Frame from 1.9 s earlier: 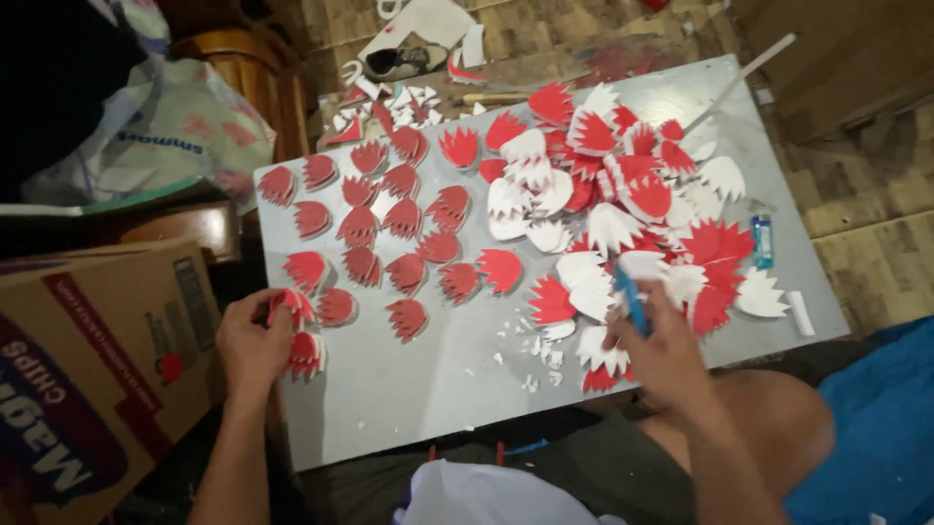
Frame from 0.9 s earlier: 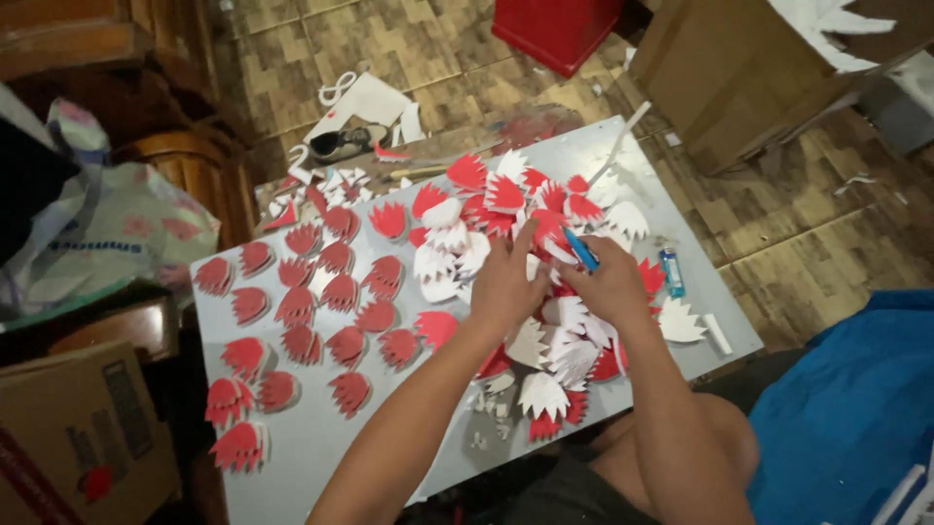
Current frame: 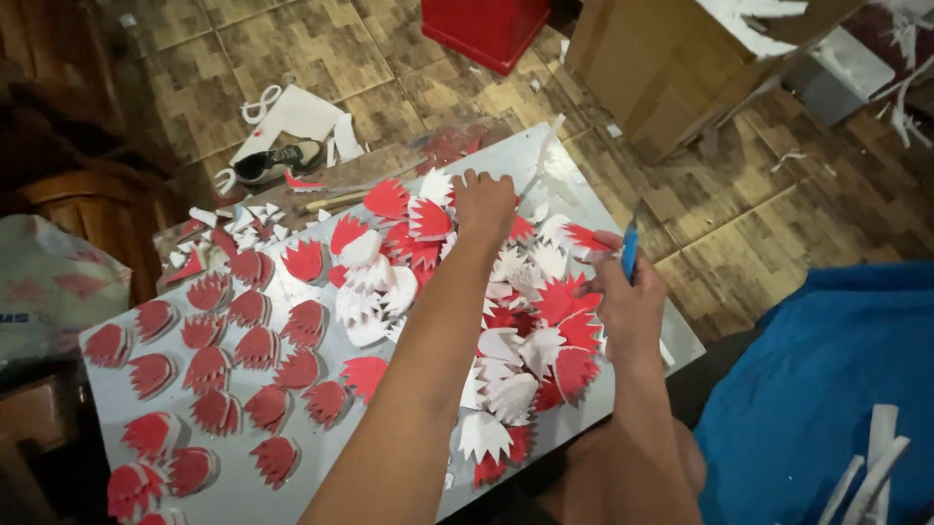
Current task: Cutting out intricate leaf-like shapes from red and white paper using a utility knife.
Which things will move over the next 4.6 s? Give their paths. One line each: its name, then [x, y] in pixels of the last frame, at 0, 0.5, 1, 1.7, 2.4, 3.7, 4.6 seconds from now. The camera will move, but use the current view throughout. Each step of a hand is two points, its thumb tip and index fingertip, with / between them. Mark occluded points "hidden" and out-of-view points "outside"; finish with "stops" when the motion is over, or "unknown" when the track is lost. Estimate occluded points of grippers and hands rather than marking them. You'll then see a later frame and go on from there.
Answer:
blue utility knife: [630, 251] [611, 258] [448, 361] [360, 463] [379, 465] outside outside
large red-and-white leaf cutout: [584, 244] [565, 250] [405, 392] [293, 508] outside [250, 521] [250, 521]
small red leaf cutout: [509, 194] [514, 186] [347, 349] [304, 494] [331, 499] outside [338, 506]
left hand: [498, 203]/[502, 192] [506, 195]/[504, 175] [330, 379]/[320, 343] outside/[271, 493] outside/[297, 503] outside/[315, 519] outside/[317, 520]
right hand: [597, 261]/[603, 238] [571, 271]/[602, 234] [423, 406]/[431, 359] [341, 499]/[346, 460] [365, 503]/[362, 467] outside/[381, 505] outside

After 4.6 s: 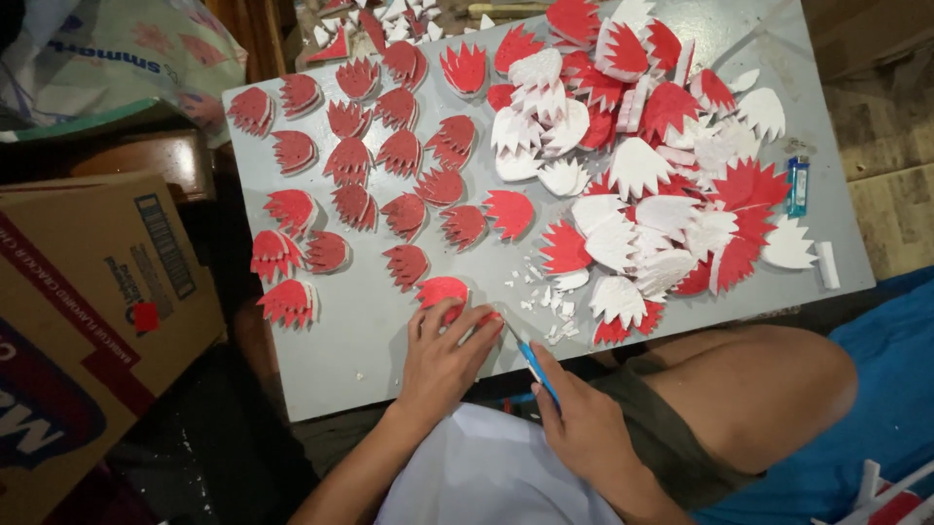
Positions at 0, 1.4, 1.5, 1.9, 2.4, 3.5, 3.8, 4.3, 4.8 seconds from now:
blue utility knife: [533, 363] [536, 368] [531, 368] [526, 364] [527, 366] [539, 319] [531, 312] [535, 314] [527, 308]
large red-and-white leaf cutout: [442, 293] [442, 293] [442, 293] [442, 293] [442, 293] [442, 293] [442, 293] [463, 307] [482, 314]
small red leaf cutout: [493, 318] [494, 326] [493, 325] [494, 325] [495, 327] [494, 363] [442, 305] [470, 308] [486, 314]
left hand: [491, 339]/[497, 319] [496, 337]/[499, 318] [497, 338]/[500, 319] [497, 336]/[500, 319] [498, 338]/[502, 321] [494, 373]/[496, 356] [451, 314]/[448, 296] [475, 320]/[472, 299] [485, 327]/[491, 305]
right hand: [538, 394]/[536, 347] [540, 401]/[542, 349] [537, 402]/[539, 351] [532, 400]/[534, 351] [532, 401]/[533, 351] [506, 348]/[523, 331] [513, 336]/[528, 328] [511, 339]/[524, 330] [500, 325]/[510, 318]

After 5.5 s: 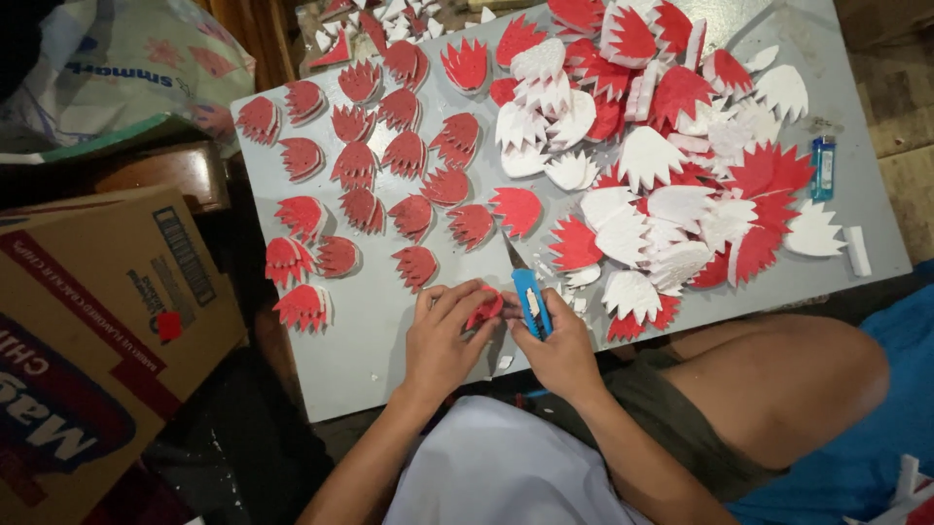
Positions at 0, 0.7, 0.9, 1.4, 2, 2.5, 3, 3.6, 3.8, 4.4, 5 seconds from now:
blue utility knife: [531, 302] [548, 325] [536, 313] [554, 313] [551, 330] [530, 284] [531, 282] [541, 289] [554, 308] [534, 325] [527, 315]
large red-and-white leaf cutout: [483, 305] [483, 304] [485, 304] [433, 297] [451, 300] [485, 292] [493, 293] stops
small red leaf cutout: [487, 306] [486, 309] [484, 307] [499, 312] [448, 307] [488, 295] [497, 296] stops
left hand: [498, 320]/[493, 293] [495, 323]/[490, 297] [492, 323]/[481, 295] [515, 325]/[488, 313] [452, 324]/[444, 294] [496, 308]/[485, 285] [501, 303]/[498, 279] [506, 301]/[496, 276] [503, 308]/[495, 281] [505, 312]/[498, 281] [503, 312]/[497, 289]
right hand: [506, 321]/[513, 312] [544, 349]/[546, 322] [531, 335]/[530, 309] [550, 335]/[553, 303] [540, 356]/[548, 321] [517, 307]/[524, 278] [514, 305]/[528, 274] [522, 307]/[538, 278] [547, 334]/[558, 293] [545, 362]/[543, 316] [543, 360]/[538, 308]

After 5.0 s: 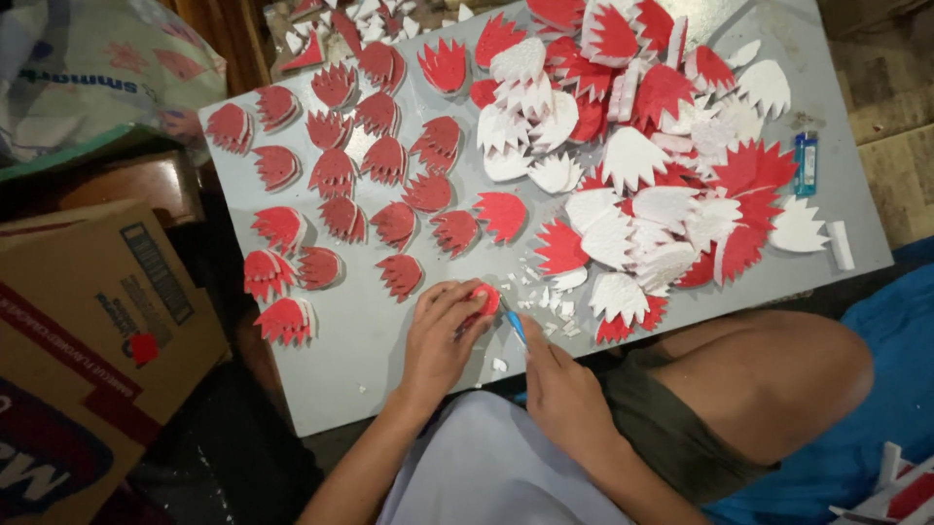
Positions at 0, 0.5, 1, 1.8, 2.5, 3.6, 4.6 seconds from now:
blue utility knife: [515, 324] [549, 375] [580, 367] [489, 293] [662, 258] [850, 134] [785, 148]
large red-and-white leaf cutout: [482, 300] [480, 305] [420, 320] [344, 306] stops
small red leaf cutout: [485, 300] [481, 303] [423, 319] [345, 303] stops
left hand: [491, 322]/[484, 299] [498, 332]/[485, 299] [432, 341]/[416, 321] [362, 316]/[340, 304] [409, 326]/[388, 298] [603, 238]/[596, 181] [605, 187]/[595, 179]
right hand: [533, 368]/[526, 317] [567, 421]/[559, 363] [590, 399]/[582, 352] [497, 311]/[502, 273] [635, 282]/[660, 255] [769, 145]/[808, 145] [728, 174]/[760, 161]

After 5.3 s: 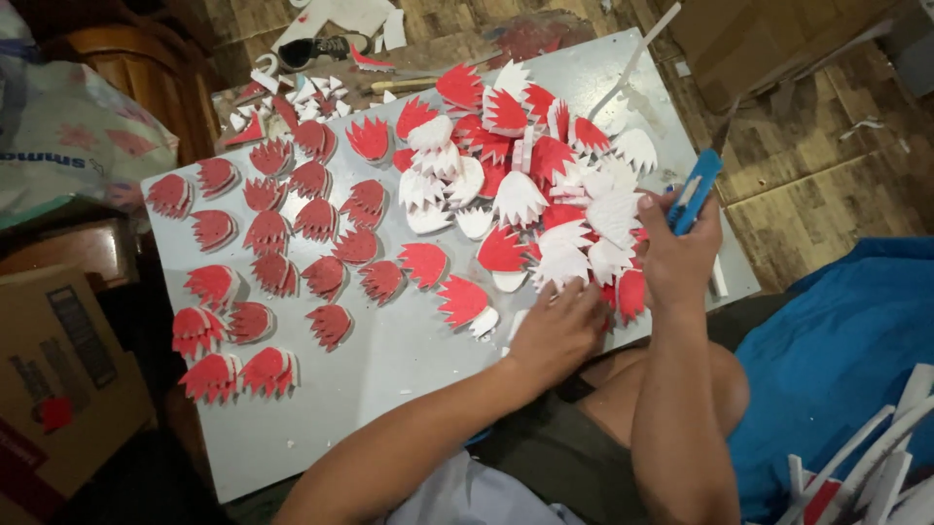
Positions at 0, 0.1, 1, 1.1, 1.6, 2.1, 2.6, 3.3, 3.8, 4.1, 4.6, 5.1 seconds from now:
blue utility knife: [695, 190] [690, 198] [655, 199] [634, 202] [483, 267] [458, 283] [434, 316] [444, 306] [420, 312] [438, 305] [440, 315] [440, 319]
red-and-white jagged leaf cutout: [617, 216] [612, 224] [575, 209] [554, 219] [439, 306] [415, 309] [403, 324] [395, 336] [396, 322] [393, 332] stops
small red leaf cutout: hidden hidden [532, 267] [501, 276] [422, 306] [402, 312] [408, 327] [402, 339] [406, 324] stops
left hand: [596, 320]/[601, 311] [597, 316]/[601, 303] [523, 284]/[525, 260] [489, 289]/[490, 269] [415, 316]/[409, 302] [413, 328]/[393, 279] [415, 349]/[387, 311] [405, 368]/[375, 330] [400, 352]/[388, 321] [398, 344]/[385, 324] [402, 348]/[392, 317] [401, 345]/[393, 321]
right hand: [648, 199]/[671, 202] [645, 205]/[667, 207] [600, 224]/[633, 208] [579, 228]/[608, 213] [450, 305]/[468, 276] [418, 318]/[438, 291] [413, 351]/[424, 317] [419, 338]/[422, 304] [417, 341]/[413, 308] [425, 326]/[429, 304] [424, 339]/[433, 322] [422, 338]/[431, 327]

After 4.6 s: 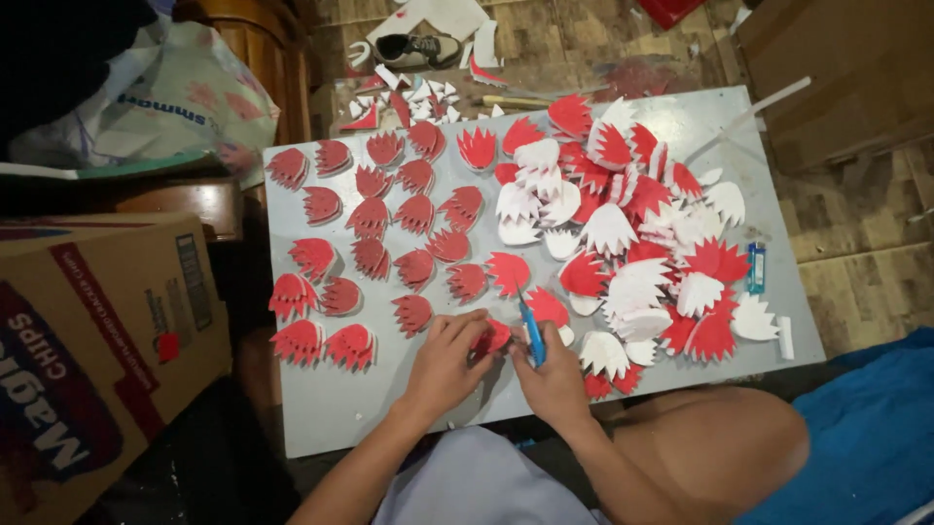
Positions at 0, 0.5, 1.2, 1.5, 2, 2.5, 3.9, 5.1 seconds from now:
blue utility knife: [533, 332] [533, 337] [540, 336] [549, 361] [528, 379] [522, 380] [524, 372] [534, 398]
right hand: [514, 352]/[524, 338] [514, 352]/[523, 343] [522, 349]/[527, 342] [545, 385]/[551, 346] [525, 405]/[527, 364] [519, 406]/[525, 363] [525, 398]/[525, 360] [539, 427]/[538, 387]

